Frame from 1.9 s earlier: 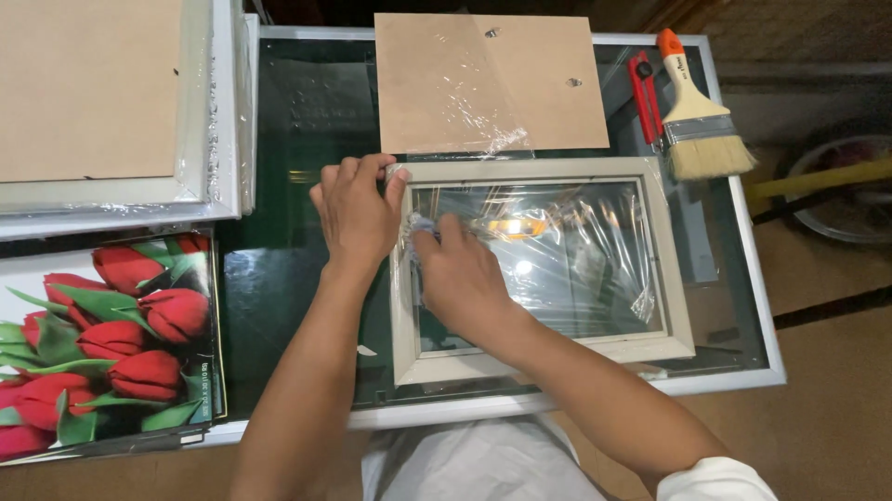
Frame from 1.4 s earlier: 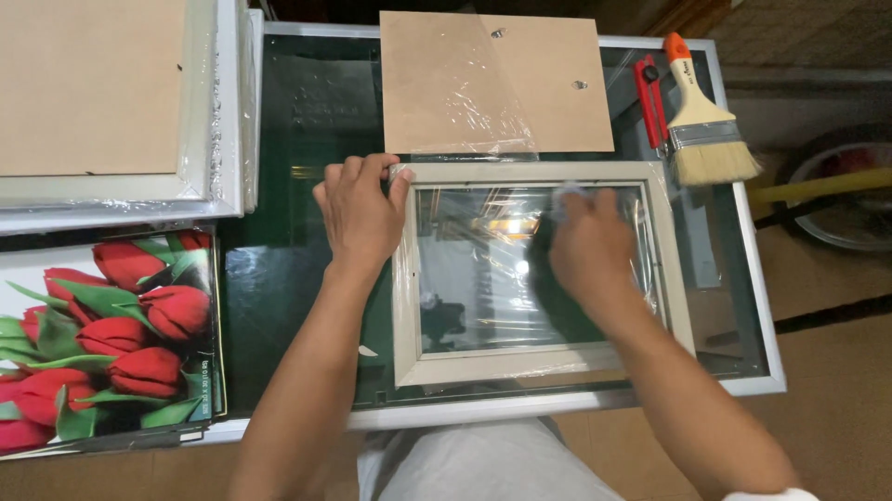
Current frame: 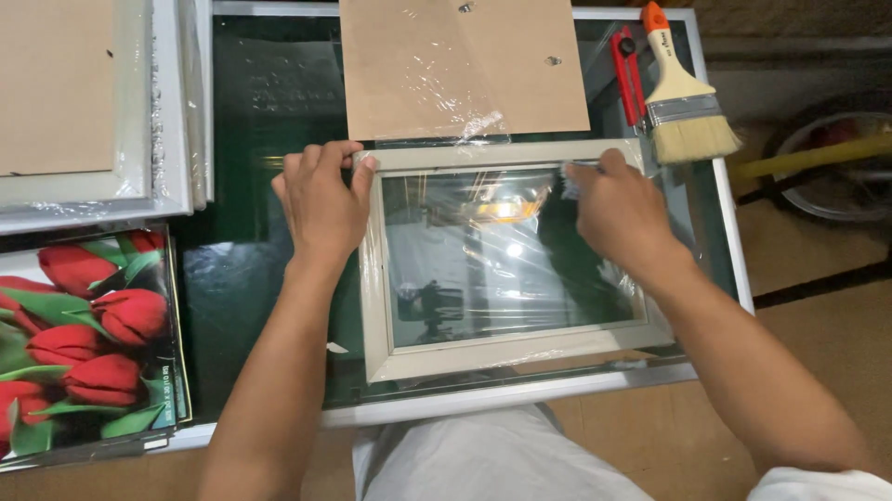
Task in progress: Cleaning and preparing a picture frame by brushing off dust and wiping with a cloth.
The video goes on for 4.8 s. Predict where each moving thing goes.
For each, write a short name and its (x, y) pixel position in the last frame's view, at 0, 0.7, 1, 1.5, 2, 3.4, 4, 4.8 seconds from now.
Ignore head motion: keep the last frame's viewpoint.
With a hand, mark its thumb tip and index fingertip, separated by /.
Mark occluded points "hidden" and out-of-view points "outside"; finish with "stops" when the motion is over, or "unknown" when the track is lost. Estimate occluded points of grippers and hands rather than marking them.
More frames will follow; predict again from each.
small blue-grey cloth: (571, 182) (612, 292) (403, 298) (583, 276) (538, 263) (394, 211) (608, 287) (608, 238)
right hand: (587, 195)/(577, 178) (624, 316)/(616, 286) (427, 324)/(405, 293) (589, 300)/(585, 264) (553, 286)/(538, 250) (415, 213)/(400, 209) (621, 310)/(600, 275) (614, 260)/(614, 230)

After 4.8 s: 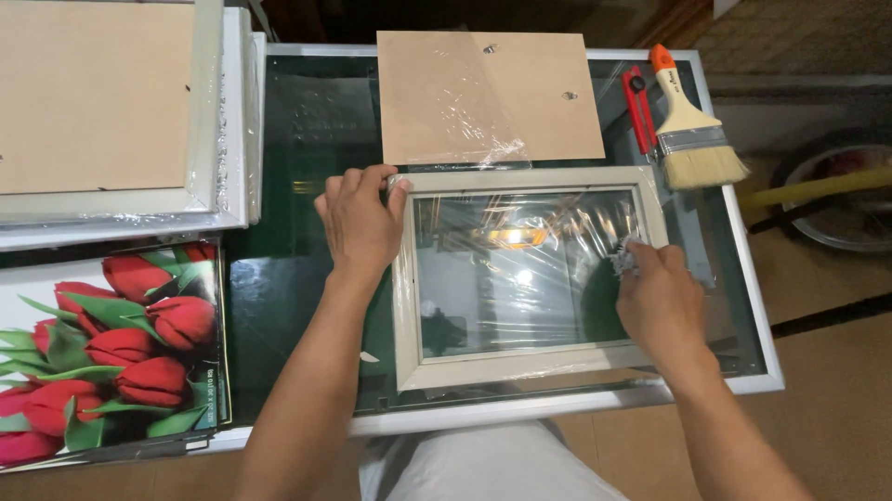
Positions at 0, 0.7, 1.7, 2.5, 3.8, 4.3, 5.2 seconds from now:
small blue-grey cloth: (626, 257) (619, 231) (622, 206) (478, 316) (597, 255) (570, 235) (617, 217)
right hand: (633, 279)/(631, 251) (627, 254)/(628, 226) (638, 220)/(626, 200) (498, 341)/(479, 306) (601, 278)/(601, 248) (582, 259)/(575, 228) (629, 238)/(619, 210)

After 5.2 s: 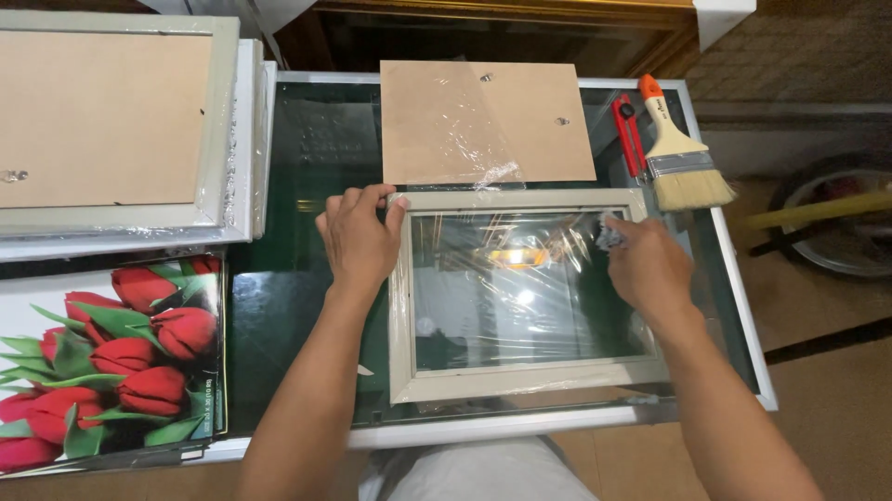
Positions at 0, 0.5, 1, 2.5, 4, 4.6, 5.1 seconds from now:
small blue-grey cloth: (609, 234) (411, 235) (457, 349) (413, 244) (579, 242) (534, 240) (422, 237)
right hand: (621, 254)/(611, 227) (428, 241)/(414, 222) (481, 369)/(449, 339) (432, 263)/(416, 237) (595, 270)/(586, 239) (551, 266)/(537, 236) (446, 249)/(429, 232)

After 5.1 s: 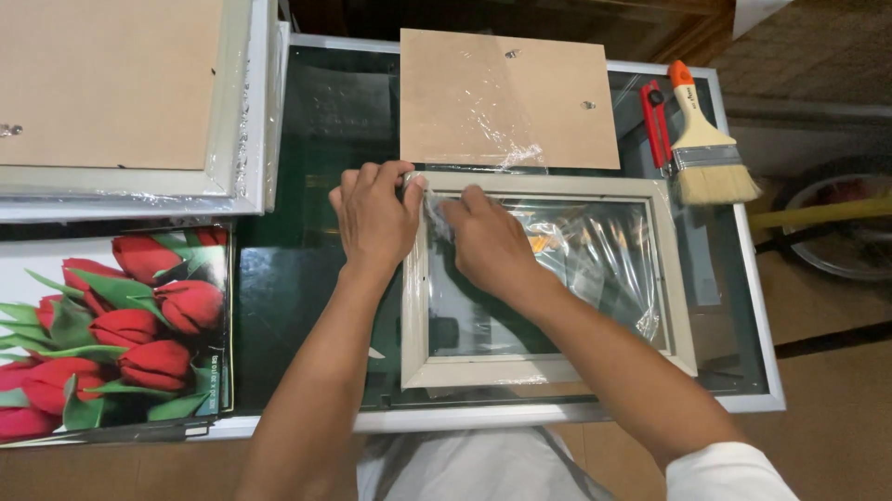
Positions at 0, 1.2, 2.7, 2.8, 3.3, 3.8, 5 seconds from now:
small blue-grey cloth: (439, 217) (536, 271) (546, 216) (467, 221) (637, 216) (510, 215) (589, 337)
right hand: (463, 231)/(447, 212) (558, 288)/(546, 262) (541, 226)/(557, 210) (471, 234)/(480, 211) (637, 225)/(654, 214) (514, 228)/(524, 209) (607, 353)/(578, 325)

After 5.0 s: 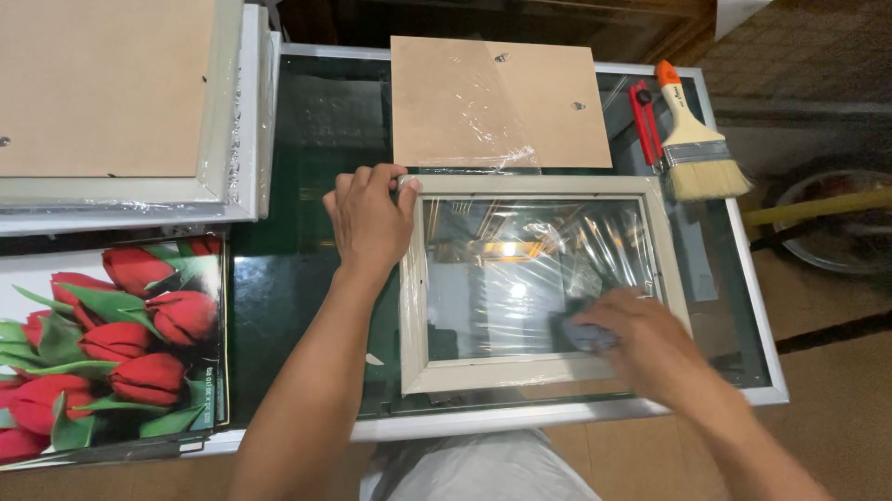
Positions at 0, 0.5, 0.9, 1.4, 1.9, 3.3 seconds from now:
small blue-grey cloth: (590, 334) (436, 334) (652, 302) (486, 284) (465, 279) (472, 224)
right hand: (609, 349)/(579, 323) (460, 342)/(428, 324) (666, 313)/(644, 294) (506, 291)/(479, 272) (483, 283)/(460, 269) (493, 231)/(473, 212)

